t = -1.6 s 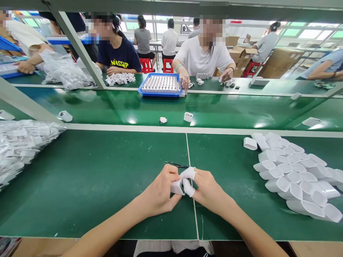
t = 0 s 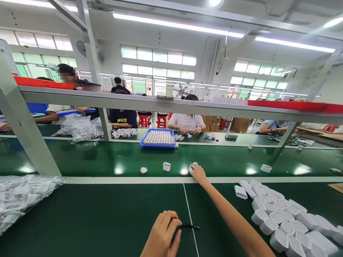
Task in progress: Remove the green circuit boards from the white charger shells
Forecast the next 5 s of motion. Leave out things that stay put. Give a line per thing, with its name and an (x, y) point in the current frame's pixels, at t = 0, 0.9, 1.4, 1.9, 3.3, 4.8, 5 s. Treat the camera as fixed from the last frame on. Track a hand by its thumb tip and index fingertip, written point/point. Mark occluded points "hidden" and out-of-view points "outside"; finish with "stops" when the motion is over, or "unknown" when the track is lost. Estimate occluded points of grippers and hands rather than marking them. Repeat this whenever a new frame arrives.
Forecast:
white charger shell with circuit board: (192, 168) (157, 173) stops
white charger shell: (241, 192) (174, 220) (174, 213) (173, 207) (183, 237) stops
green circuit board: (143, 171) (143, 171) (127, 171) (166, 180) (193, 248) (182, 247) (181, 247)
left hand: (173, 226)/(181, 225) (173, 230)/(172, 211) unknown
right hand: (187, 166)/(189, 163) (171, 226)/(170, 226) (115, 176)/(116, 172) (156, 187)/(157, 186) (204, 254)/(196, 230) (190, 249)/(188, 225) (188, 248)/(187, 226)

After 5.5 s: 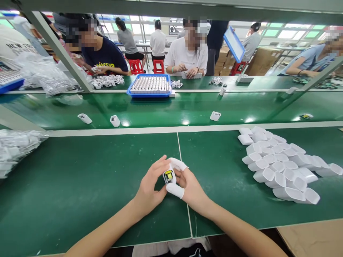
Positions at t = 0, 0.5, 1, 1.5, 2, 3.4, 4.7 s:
white charger shell: (169, 176) (159, 178) (160, 178) (161, 174) (160, 173) (161, 175) (164, 180)
green circuit board: (169, 176) (159, 178) (160, 179) (162, 175) (160, 174) (161, 175) (165, 180)
left hand: (168, 179)/(172, 168) (168, 176)/(161, 170) (166, 174)/(163, 172) (162, 170)/(163, 168) (165, 170)/(163, 168) (165, 171)/(164, 165) (160, 189)/(159, 169)
right hand: (164, 186)/(165, 161) (176, 178)/(172, 172) (175, 179)/(166, 174) (173, 177)/(166, 166) (174, 173)/(166, 169) (173, 175)/(164, 174) (178, 173)/(174, 177)

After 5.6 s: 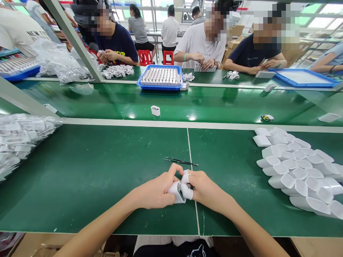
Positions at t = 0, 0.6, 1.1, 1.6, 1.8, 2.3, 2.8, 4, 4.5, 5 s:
white charger shell: (177, 193) (178, 192) (185, 186) (181, 160) (174, 161) (170, 170) (178, 174) (172, 172) (172, 176) (170, 180)
green circuit board: (181, 192) (180, 193) (188, 186) (181, 160) (175, 162) (170, 171) (179, 174) (175, 172) (174, 176) (173, 180)
black tweezers: (182, 161) (182, 161) (182, 161) (182, 161) (182, 161) (181, 159) (221, 169) (190, 168) (190, 171) (187, 178)
left hand: (169, 198)/(180, 179) (170, 197)/(180, 178) (179, 198)/(180, 183) (179, 178)/(178, 151) (176, 172)/(176, 153) (173, 180)/(173, 161) (176, 177)/(178, 160) (167, 168)/(175, 152) (173, 175)/(178, 154) (169, 181)/(174, 164)
right hand: (184, 187)/(193, 192) (182, 187)/(182, 193) (176, 191)/(185, 190) (204, 155)/(198, 154) (198, 155)/(191, 155) (188, 157)/(185, 162) (213, 170)/(218, 166) (193, 168)/(191, 165) (193, 170)/(192, 167) (192, 177)/(187, 175)

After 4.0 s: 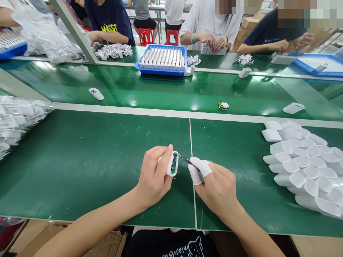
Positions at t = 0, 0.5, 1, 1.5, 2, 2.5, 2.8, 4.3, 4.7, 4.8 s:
white charger shell: (171, 163) (171, 167) (169, 172) (170, 172) (168, 169) (169, 162) (172, 160) (181, 104) stops
green circuit board: (174, 164) (173, 168) (171, 171) (173, 173) (171, 169) (171, 163) (175, 160) (181, 101) stops
black tweezers: (190, 163) (190, 165) (187, 172) (189, 173) (201, 171) (182, 153) hidden (186, 163) stops
white charger shell: (272, 135) (272, 135) (272, 135) (272, 135) (272, 135) (272, 135) (272, 135) (265, 130) (263, 130) (263, 133)
left hand: (165, 161)/(174, 145) (171, 169)/(177, 147) (167, 175)/(173, 158) (164, 178)/(175, 163) (164, 175)/(172, 160) (164, 171)/(164, 154) (165, 170)/(168, 153) (176, 164)/(186, 161) (173, 162)/(183, 157) (174, 163)/(184, 157)
right hand: (194, 163)/(192, 160) (193, 165)/(192, 161) (192, 173)/(187, 170) (194, 174)/(187, 170) (203, 170)/(195, 166) (189, 170)/(178, 158) (183, 173)/(175, 156) (253, 125)/(258, 120) (250, 130)/(254, 126) (251, 131)/(254, 129)

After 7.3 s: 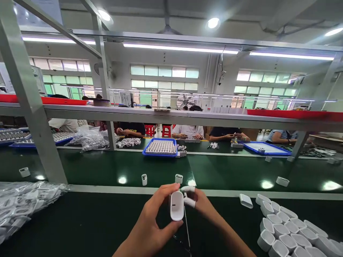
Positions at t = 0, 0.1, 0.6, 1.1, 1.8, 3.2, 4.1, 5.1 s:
white charger shell: (176, 206) (174, 205) (172, 233) (171, 234) (172, 231) (165, 227) (185, 238) (178, 231)
green circuit board: (185, 194) (191, 186) (184, 234) (180, 237) (176, 224) (167, 222) (185, 232) (180, 228)
left hand: (177, 216)/(180, 188) (175, 214)/(176, 185) (177, 225)/(181, 195) (177, 227)/(183, 195) (176, 220)/(182, 193) (170, 213)/(170, 194) (173, 221)/(185, 205) (174, 221)/(181, 195)
right hand: (181, 197)/(180, 193) (194, 189)/(188, 178) (196, 254)/(190, 222) (182, 255)/(185, 221) (181, 231)/(180, 209) (175, 219)/(171, 201) (187, 208)/(185, 219) (177, 212)/(177, 215)

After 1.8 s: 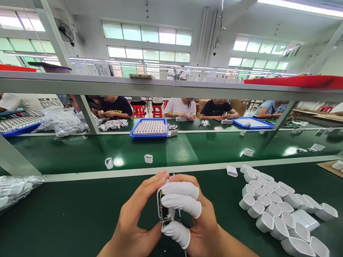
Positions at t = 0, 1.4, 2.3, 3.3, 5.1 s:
white charger shell: (164, 205) (157, 202) (176, 209) (169, 203) (152, 158)
green circuit board: (163, 208) (156, 202) (175, 207) (170, 203) (152, 156)
left hand: (162, 207)/(167, 181) (157, 198)/(153, 182) (159, 207)/(172, 191) (161, 205)/(167, 180) (153, 167)/(152, 160)
right hand: (164, 227)/(161, 205) (160, 209)/(153, 192) (175, 193)/(172, 205) (163, 198)/(163, 201) (219, 168)/(221, 164)

